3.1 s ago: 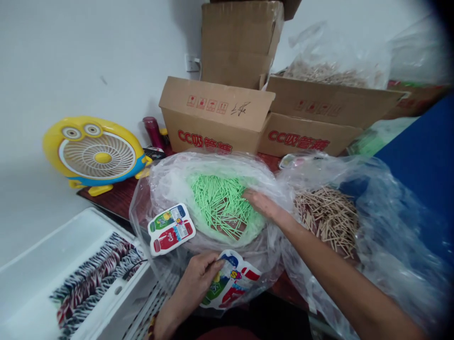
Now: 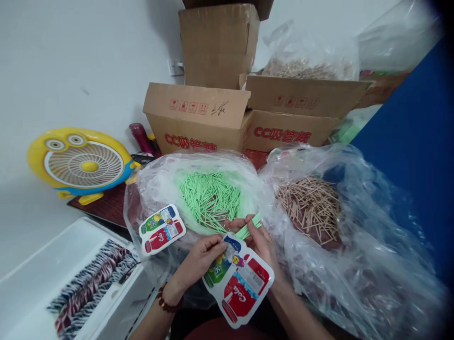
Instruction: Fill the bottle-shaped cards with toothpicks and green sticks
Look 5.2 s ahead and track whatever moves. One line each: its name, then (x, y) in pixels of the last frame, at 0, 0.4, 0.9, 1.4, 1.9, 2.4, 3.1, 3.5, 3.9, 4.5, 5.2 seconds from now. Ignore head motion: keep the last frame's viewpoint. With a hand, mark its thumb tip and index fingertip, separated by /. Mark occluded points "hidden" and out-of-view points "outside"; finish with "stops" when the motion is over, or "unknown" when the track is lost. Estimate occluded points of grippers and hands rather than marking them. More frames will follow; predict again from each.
bottle-shaped cola and sprite card: (239, 280) (238, 266) (235, 252) (220, 243) (224, 232) (234, 231) (245, 228) (248, 235) (251, 238) (254, 245) (236, 247)
bunch of green sticks: (248, 228) (236, 227) (229, 226) hidden hidden hidden hidden hidden hidden hidden hidden
left hand: (227, 244)/(225, 257) (228, 239)/(230, 241) (224, 235)/(228, 236) (202, 227)/(205, 225) (216, 228)/(218, 220) (227, 228)/(230, 222) (228, 218)/(233, 222) (241, 231)/(241, 222) (245, 234)/(245, 226) (246, 239)/(246, 231) (228, 244)/(229, 236)
right hand: (248, 222)/(239, 220) (242, 217)/(234, 211) (233, 212)/(228, 213) (235, 192)/(231, 192) (225, 215)/(225, 219) (237, 214)/(236, 217) (247, 210)/(246, 217) (249, 214)/(249, 218) (254, 216)/(254, 220) (256, 221)/(257, 224) (236, 224)/(236, 226)

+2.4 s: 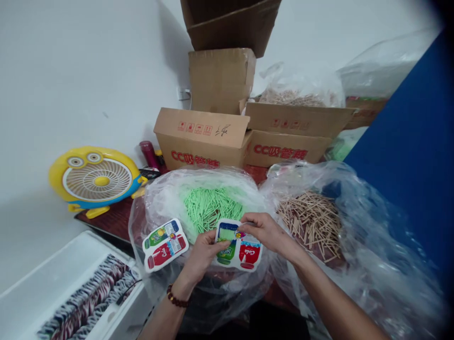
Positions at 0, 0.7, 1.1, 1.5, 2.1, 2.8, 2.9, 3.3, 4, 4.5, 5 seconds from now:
bottle-shaped cola and sprite card: (238, 246) (248, 242) (251, 249) (255, 252) (257, 260) (240, 262) (238, 261) (232, 262) (233, 267) (245, 280) (271, 283)
left hand: (232, 242)/(234, 236) (232, 232)/(237, 236) (245, 245)/(244, 236) (248, 248)/(248, 241) (249, 253)/(250, 245) (232, 258)/(233, 250) (230, 260)/(231, 251) (224, 259)/(225, 252) (228, 263)/(227, 252) (248, 266)/(244, 264) (278, 268)/(271, 269)
right hand: (240, 228)/(240, 231) (250, 224)/(249, 231) (252, 228)/(252, 232) (257, 231)/(257, 234) (259, 235)/(260, 238) (240, 238)/(239, 241) (237, 239)/(237, 241) (233, 240)/(234, 244) (238, 247)/(239, 249) (248, 259)/(248, 259) (279, 262)/(279, 265)

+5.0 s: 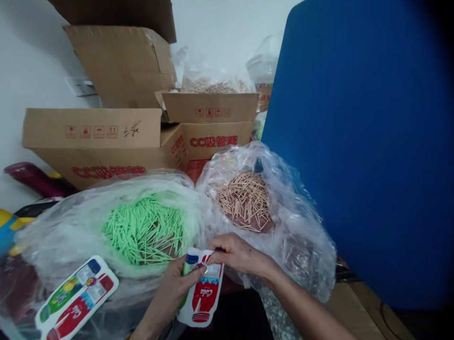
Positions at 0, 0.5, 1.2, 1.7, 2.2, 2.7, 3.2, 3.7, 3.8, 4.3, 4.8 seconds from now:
bottle-shaped cola and sprite card: (201, 287) (210, 271) (207, 279) (201, 286) (196, 288) (198, 290) (199, 295) (201, 296) (202, 294) (213, 286) (233, 253)
bunch of toothpicks: hidden hidden hidden hidden hidden (245, 206) (249, 213) (252, 210) (254, 210) (259, 209) (266, 203)
left hand: (207, 267)/(204, 270) (213, 257)/(209, 266) (211, 264)/(208, 270) (206, 269)/(202, 274) (200, 269)/(199, 275) (201, 272)/(200, 277) (204, 275)/(202, 279) (206, 276)/(204, 280) (207, 275)/(205, 280) (216, 269)/(216, 273) (237, 242)/(236, 246)
right hand: (207, 261)/(210, 262) (226, 230)/(227, 238) (252, 202)/(250, 203) (243, 205)/(238, 205) (240, 205)/(237, 208) (240, 203)/(241, 209) (244, 209)/(241, 209) (247, 210)/(246, 213) (248, 208)/(249, 212) (256, 207)/(252, 207) (264, 197)/(262, 196)

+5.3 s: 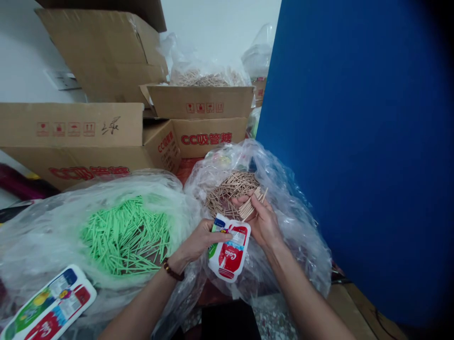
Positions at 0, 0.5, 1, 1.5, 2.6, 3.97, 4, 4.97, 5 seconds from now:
bottle-shaped cola and sprite card: (229, 248) (227, 236) (226, 229) (219, 227) (204, 228) (193, 237) (193, 238) (203, 244) (203, 244)
bunch of toothpicks: (252, 204) (239, 214) (234, 219) (225, 219) (207, 221) hidden hidden hidden hidden
left hand: (231, 239)/(232, 238) (231, 229)/(231, 225) (229, 223)/(229, 219) (219, 221)/(219, 219) (200, 223)/(202, 221) (192, 233)/(194, 232) (192, 233)/(194, 233) (143, 281)/(142, 261) (124, 282)/(124, 265)
right hand: (251, 198)/(249, 195) (240, 206)/(235, 203) (235, 194)/(229, 197) (223, 190)/(218, 194) (216, 195)/(206, 198) (192, 240)/(193, 229) (192, 240)/(193, 229) unknown

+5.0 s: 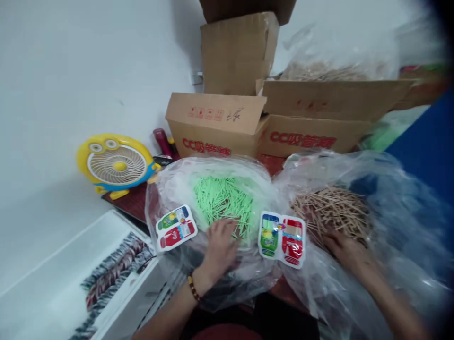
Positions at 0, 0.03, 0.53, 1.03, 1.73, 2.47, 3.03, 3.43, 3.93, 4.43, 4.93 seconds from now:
bottle-shaped cola and sprite card: (176, 228) (176, 228) (176, 228) (174, 225) (167, 209) (187, 238) (193, 251) (199, 265) (205, 270) (215, 275) (217, 274)
bunch of green sticks: hidden hidden hidden hidden hidden (226, 208) (230, 208) (228, 214) (229, 215) (233, 213) (237, 217)
left hand: (234, 239)/(235, 224) (221, 232)/(221, 220) (175, 214)/(175, 211) (175, 210)/(173, 212) (161, 200)/(164, 199) (179, 228)/(182, 221) (186, 236)/(191, 234) (195, 243)/(195, 246) (202, 243)/(201, 247) (211, 246)/(207, 253) (214, 246)/(211, 257)

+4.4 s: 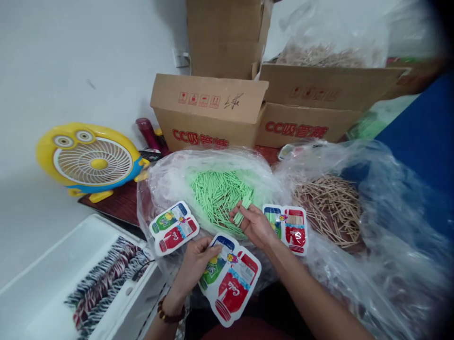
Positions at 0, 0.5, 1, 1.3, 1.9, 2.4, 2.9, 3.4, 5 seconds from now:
bottle-shaped cola and sprite card: (230, 279) (232, 277) (236, 277) (237, 267) (236, 240) (244, 232) (250, 232) (266, 232) (307, 272)
bunch of green sticks: (243, 210) (248, 215) (246, 227) (241, 221) hidden hidden hidden hidden hidden
left hand: (221, 246)/(217, 254) (225, 247)/(222, 258) (229, 242)/(229, 254) (231, 237)/(230, 243) (228, 218)/(227, 223) (236, 223)/(235, 216) (242, 223)/(239, 219) (264, 228)/(260, 218) (321, 263)/(320, 262)
right hand: (242, 206)/(241, 205) (247, 211)/(246, 210) (247, 223)/(241, 223) (240, 223)/(238, 213) (239, 221)/(230, 203) (249, 215)/(243, 207) (257, 216)/(256, 220) (271, 217)/(269, 221) unknown

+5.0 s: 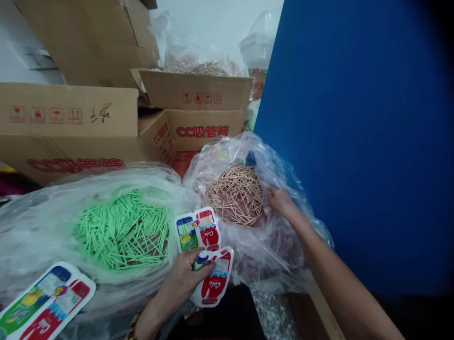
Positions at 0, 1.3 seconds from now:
bottle-shaped cola and sprite card: (212, 277) (203, 279)
left hand: (216, 263)/(220, 261) (207, 265)/(210, 262)

